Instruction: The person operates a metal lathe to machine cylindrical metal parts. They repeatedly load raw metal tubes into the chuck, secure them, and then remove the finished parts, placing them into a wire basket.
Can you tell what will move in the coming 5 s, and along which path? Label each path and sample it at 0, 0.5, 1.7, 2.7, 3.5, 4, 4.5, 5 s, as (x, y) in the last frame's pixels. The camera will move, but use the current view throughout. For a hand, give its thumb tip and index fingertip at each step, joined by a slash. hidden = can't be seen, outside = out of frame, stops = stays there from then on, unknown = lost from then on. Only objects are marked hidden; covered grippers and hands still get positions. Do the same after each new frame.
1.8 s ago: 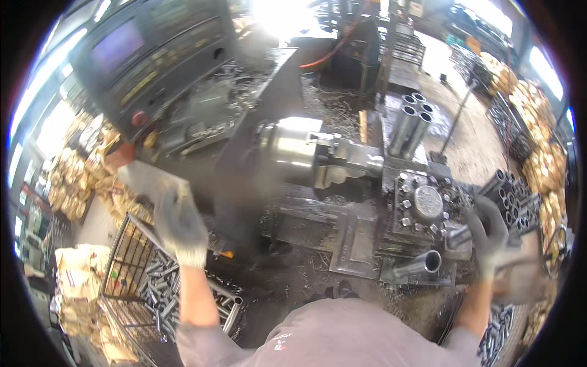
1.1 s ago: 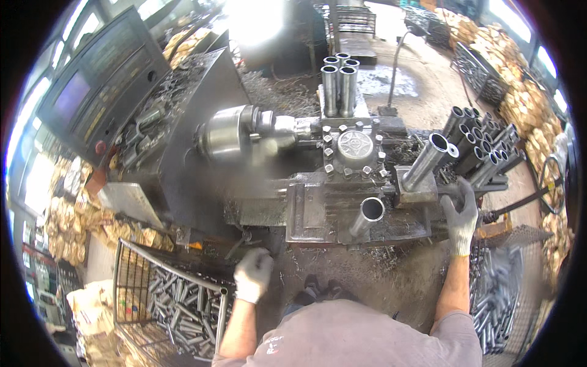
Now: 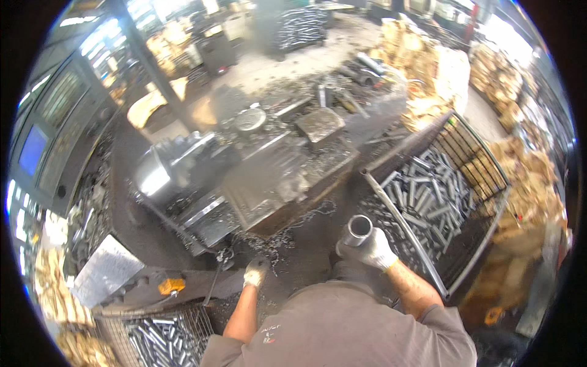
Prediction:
steel tube: (355, 235) (290, 178) (286, 169) (286, 169) (286, 169) (286, 169) (286, 169) (247, 231)
steel tube: (207, 139) (207, 139) (207, 139) (233, 73) (200, 186) (249, 205) hidden hidden
steel half sleeve: hidden hidden hidden (246, 85) (216, 201) (240, 230) (226, 236) (242, 247)
steel half sleeve: hidden hidden hidden hidden (216, 192) (234, 208) (247, 221) (230, 197)
left hand: (268, 261)/(267, 260) (180, 309)/(179, 315) (181, 201)/(157, 185) (165, 174)/(148, 159) (231, 202)/(216, 186) (223, 214)/(234, 210) (208, 220)/(228, 215) (228, 224)/(244, 222)
right hand: (342, 247)/(352, 239) (288, 189)/(287, 175) (232, 91)/(236, 92) (245, 99)/(246, 80) (226, 228)/(225, 194) (262, 236)/(271, 233) (408, 174)/(413, 171) (260, 228)/(249, 209)

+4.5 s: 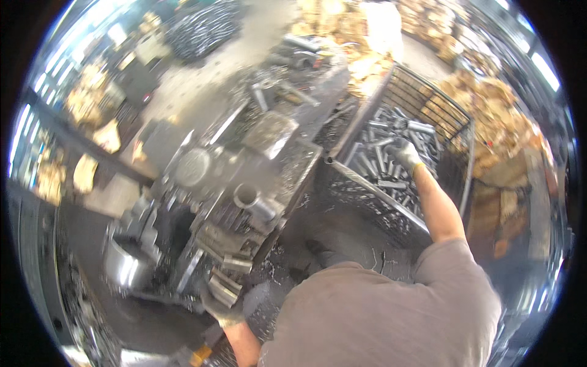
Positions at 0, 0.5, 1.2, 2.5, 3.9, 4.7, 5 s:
steel tube: (257, 203) (244, 283) (140, 237) (157, 193) hidden hidden hidden
steel half sleeve: (224, 288) (245, 294) (164, 239) hidden hidden hidden hidden
steel half sleeve: (237, 263) (209, 251) (160, 225) hidden hidden hidden hidden
left hand: (198, 280)/(215, 265) (220, 277)/(235, 268) (122, 248)/(121, 225) (213, 359)/(212, 352) (359, 331)/(362, 332) (485, 235)/(480, 228) (486, 222)/(482, 217)
right hand: (384, 151)/(387, 146) (255, 271)/(235, 255) (174, 248)/(150, 217) (170, 193)/(164, 185) (286, 295)/(277, 295) outside outside

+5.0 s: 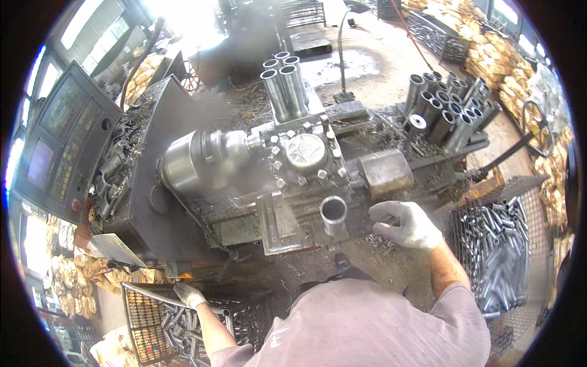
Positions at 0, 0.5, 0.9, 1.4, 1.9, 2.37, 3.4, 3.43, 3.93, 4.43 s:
steel tube: (249, 140) (249, 140) (249, 140) (252, 135) (263, 130) (237, 245) (342, 217) (338, 216) stops
steel tube: (334, 217) (334, 217) (334, 217) (334, 217) (334, 217) (334, 217) (294, 234) (288, 239) (241, 251) (207, 198)
steel half sleeve: hidden hidden hidden hidden (279, 128) (263, 235) hidden hidden (285, 223) (235, 199)
steel half sleeve: hidden hidden hidden hidden hidden (256, 249) (282, 237) (275, 243) (236, 255) (231, 217)
left hand: (178, 278)/(179, 279) (265, 291)/(263, 290) (280, 320)/(277, 318) (276, 291)/(279, 291) (272, 304)/(272, 304) (243, 230)/(263, 213) (289, 233)/(274, 219) (276, 234)/(264, 223) (210, 237)/(237, 227) (221, 175)/(193, 151)
right hand: (378, 228)/(374, 211) (280, 161)/(277, 153) (230, 106)/(230, 85) (271, 154)/(273, 142) (298, 132)/(294, 120) (257, 249)/(262, 242) (337, 230)/(342, 211) (334, 231)/(340, 212) (288, 232)/(295, 227) (236, 224)/(225, 183)

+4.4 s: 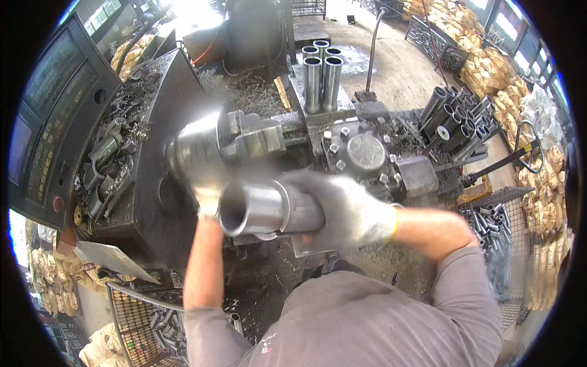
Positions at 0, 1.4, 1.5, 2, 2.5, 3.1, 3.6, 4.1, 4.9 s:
steel tube: (383, 223) (383, 223) (383, 223) (383, 223) (383, 223) (301, 321) outside outside outside
steel tube: (271, 208) (291, 128) (291, 133) (291, 133) (291, 133) hidden hidden hidden hidden
left hand: (242, 170)/(212, 139) (184, 291)/(193, 290) (182, 294)/(184, 294) (84, 180)/(67, 160) (273, 296)/(268, 294) (328, 362)/(327, 361) (403, 350)/(404, 347) (439, 357)/(440, 346) outside
right hand: (302, 238)/(283, 186) (303, 133)/(296, 115) (316, 123)/(313, 100) (436, 211)/(436, 203) (409, 228)/(410, 212) (310, 319)/(306, 309) outside outside unknown

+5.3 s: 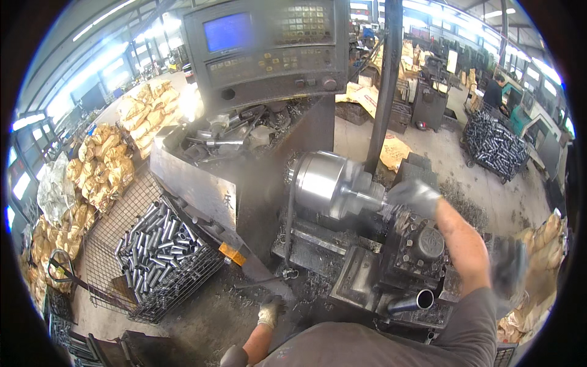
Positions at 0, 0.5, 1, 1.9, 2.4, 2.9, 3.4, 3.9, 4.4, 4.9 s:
steel tube: (411, 303) (411, 303) (411, 303) (411, 303) (411, 303) (392, 306) (334, 255) (411, 195) (388, 200) (393, 201)
steel tube: (385, 207) (385, 207) (392, 199) (424, 212) (375, 313) hidden hidden hidden hidden hidden
steel half sleeve: hidden hidden hidden (411, 229) (341, 292) (331, 303) (325, 260) hidden hidden hidden
steel half sleeve: hidden hidden hidden (423, 224) (364, 281) (364, 281) (356, 252) (414, 195) hidden hidden
lathe chuck: (328, 185) (328, 185) (336, 185) (333, 182) (333, 182) (333, 182) (333, 182) (341, 181) (335, 180) (335, 180)
left hand: (281, 295)/(283, 296) (316, 211)/(317, 198) (348, 160)/(342, 148) (373, 217)/(372, 196) (341, 274)/(350, 278) (340, 277)/(348, 288) (322, 235)/(336, 237) (343, 188)/(349, 155) (257, 262)/(264, 265) (222, 258)/(228, 262)
right hand: (403, 203)/(401, 199) (431, 202)/(432, 202) (391, 221)/(393, 209) (416, 243)/(445, 207) (373, 349)/(384, 336) (380, 304)/(394, 293) (351, 265)/(359, 259) (425, 207)/(424, 190) (389, 219)/(393, 209) (394, 213)/(397, 198)

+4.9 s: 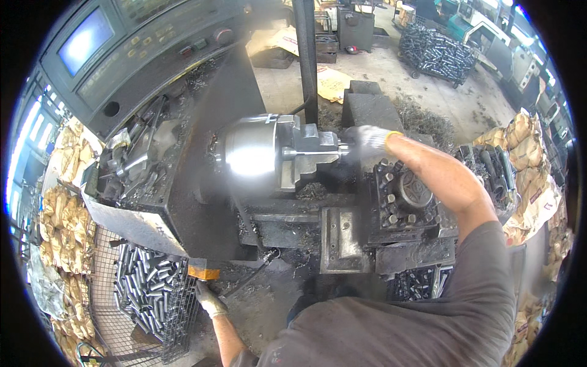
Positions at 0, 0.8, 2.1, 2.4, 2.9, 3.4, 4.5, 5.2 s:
steel tube: hidden hidden hidden hidden hidden (143, 303) outside outside
left hand: (197, 281)/(205, 281) (195, 79)/(173, 52) outside outside outside (158, 353)/(155, 352) outside outside
right hand: (349, 160)/(345, 141) (412, 256)/(415, 240) outside outside (175, 343)/(175, 338) (150, 312)/(153, 306) (156, 306)/(156, 300) unknown

